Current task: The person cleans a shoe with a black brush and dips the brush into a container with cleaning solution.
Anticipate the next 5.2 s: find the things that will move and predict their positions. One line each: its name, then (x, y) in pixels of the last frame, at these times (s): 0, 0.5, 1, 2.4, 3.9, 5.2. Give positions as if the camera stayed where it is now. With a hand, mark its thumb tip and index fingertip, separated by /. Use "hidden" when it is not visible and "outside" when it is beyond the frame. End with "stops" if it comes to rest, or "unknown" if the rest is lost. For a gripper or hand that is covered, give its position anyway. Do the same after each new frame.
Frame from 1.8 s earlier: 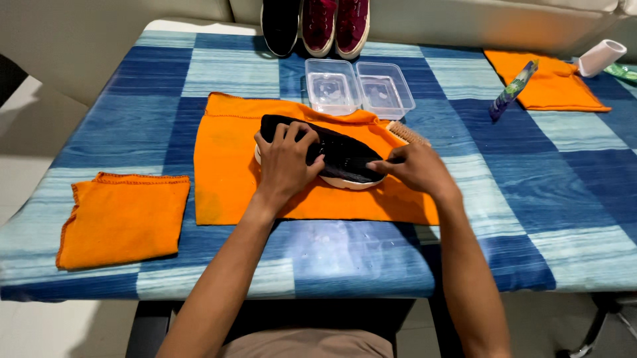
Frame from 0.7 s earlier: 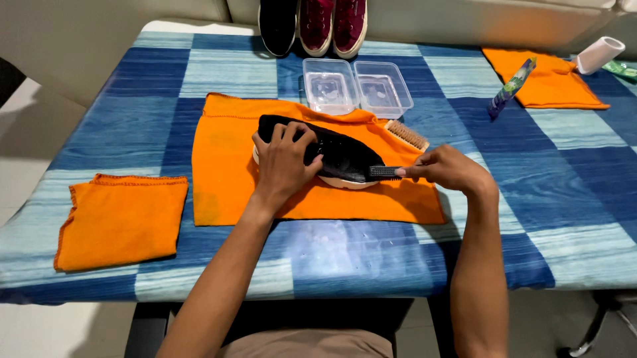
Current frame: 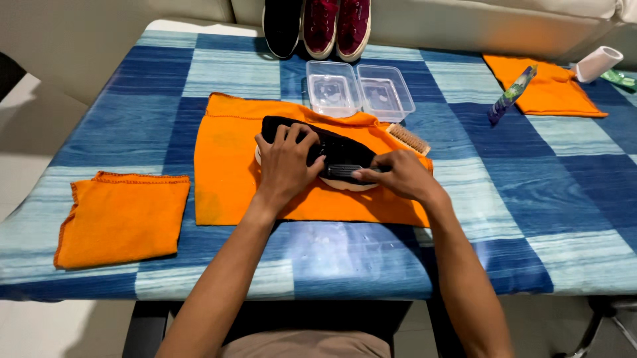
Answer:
black brush: (358, 172) (354, 169) (353, 169) (353, 169) (356, 168) (380, 147)
left hand: (322, 156)/(314, 147) (329, 144)/(319, 141) (327, 141)/(319, 137) stops
right hand: (355, 176)/(373, 184) (353, 175)/(370, 184) (349, 173)/(362, 176) (346, 174)/(362, 169) (351, 171)/(366, 166) (376, 150)/(393, 148)

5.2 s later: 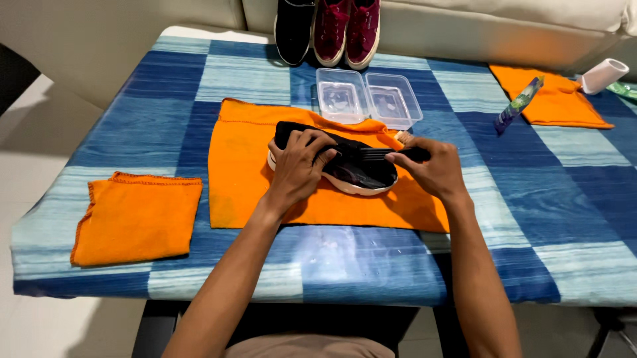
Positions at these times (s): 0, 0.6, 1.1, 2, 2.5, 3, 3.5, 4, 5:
black brush: (390, 154) (384, 118) (353, 102) (343, 101) (341, 104) (358, 91) (393, 141) (401, 142) (407, 138)
right hand: (386, 157)/(402, 155) (391, 120)/(401, 116) (353, 105)/(355, 100) (344, 102)/(345, 101) (343, 99)/(341, 104) (369, 88)/(363, 96) (405, 147)/(401, 137) (392, 137)/(387, 136) (409, 121)/(406, 124)

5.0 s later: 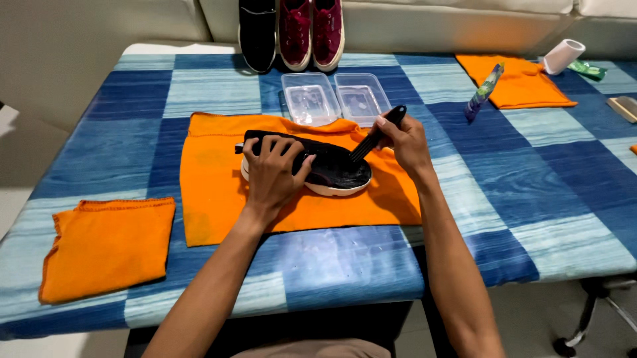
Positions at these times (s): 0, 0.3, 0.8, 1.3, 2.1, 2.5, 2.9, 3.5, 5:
black brush: (377, 134) (378, 132) (375, 132) (371, 133) (383, 138) (385, 143) (388, 131) (381, 140) (365, 142)
left hand: (310, 154)/(300, 153) (310, 154)/(300, 152) (310, 154)/(300, 154) (312, 153)/(301, 154) (311, 154)/(301, 154) (311, 155)/(301, 154) (311, 155)/(301, 154) (318, 159)/(306, 147) (332, 175)/(325, 175)
right hand: (378, 118)/(375, 121) (377, 118)/(375, 118) (370, 122)/(367, 125) (365, 122)/(362, 129) (380, 119)/(377, 127) (380, 124)/(379, 127) (394, 113)/(390, 118) (378, 120)/(376, 125) (362, 126)/(361, 134)

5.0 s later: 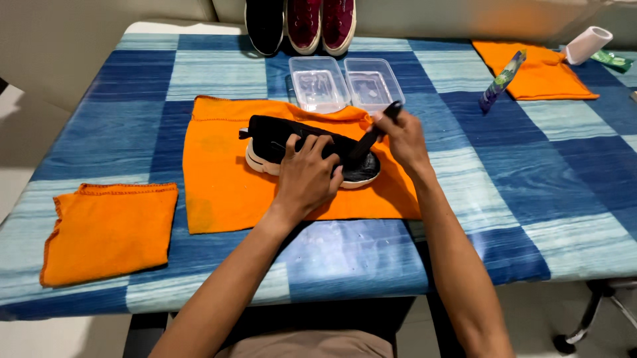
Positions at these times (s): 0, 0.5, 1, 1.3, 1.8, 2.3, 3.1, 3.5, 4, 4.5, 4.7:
right hand: (373, 115)/(372, 123) (366, 122)/(364, 128) (378, 111)/(375, 117) (380, 107)/(376, 114) (371, 110)/(368, 118) (370, 111)/(369, 114) (378, 105)/(376, 112) (378, 107)/(376, 112) (358, 123)/(359, 132) (360, 122)/(359, 127) (369, 112)/(367, 114)

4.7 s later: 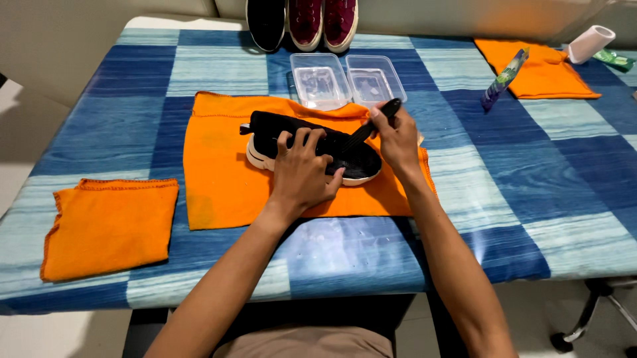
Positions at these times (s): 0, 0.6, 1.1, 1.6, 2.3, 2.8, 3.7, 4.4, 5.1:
black brush: (371, 124) (371, 127) (372, 125) (375, 123) (375, 130) (378, 129) (368, 134) (382, 125) (388, 129)
right hand: (372, 108)/(370, 109) (363, 118)/(362, 122) (360, 120)/(361, 122) (372, 107)/(370, 116) (369, 114)/(369, 124) (374, 112)/(373, 118) (361, 121)/(361, 125) (379, 111)/(378, 113) (385, 110)/(386, 113)

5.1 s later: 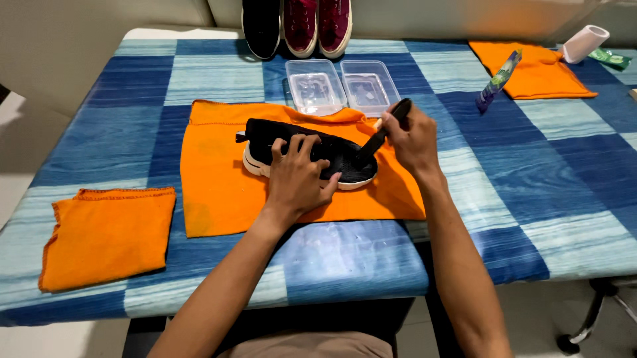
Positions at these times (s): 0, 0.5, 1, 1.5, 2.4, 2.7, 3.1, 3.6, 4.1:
black brush: (383, 132) (379, 131) (362, 140) (373, 132) (378, 125) (381, 116) (372, 124) (372, 123) (364, 139)
right hand: (379, 114)/(380, 117) (380, 115)/(380, 115) (356, 127)/(357, 129) (364, 120)/(367, 127) (379, 110)/(379, 111) (389, 99)/(390, 100) (368, 113)/(367, 115) (375, 109)/(374, 111) (357, 128)/(358, 133)

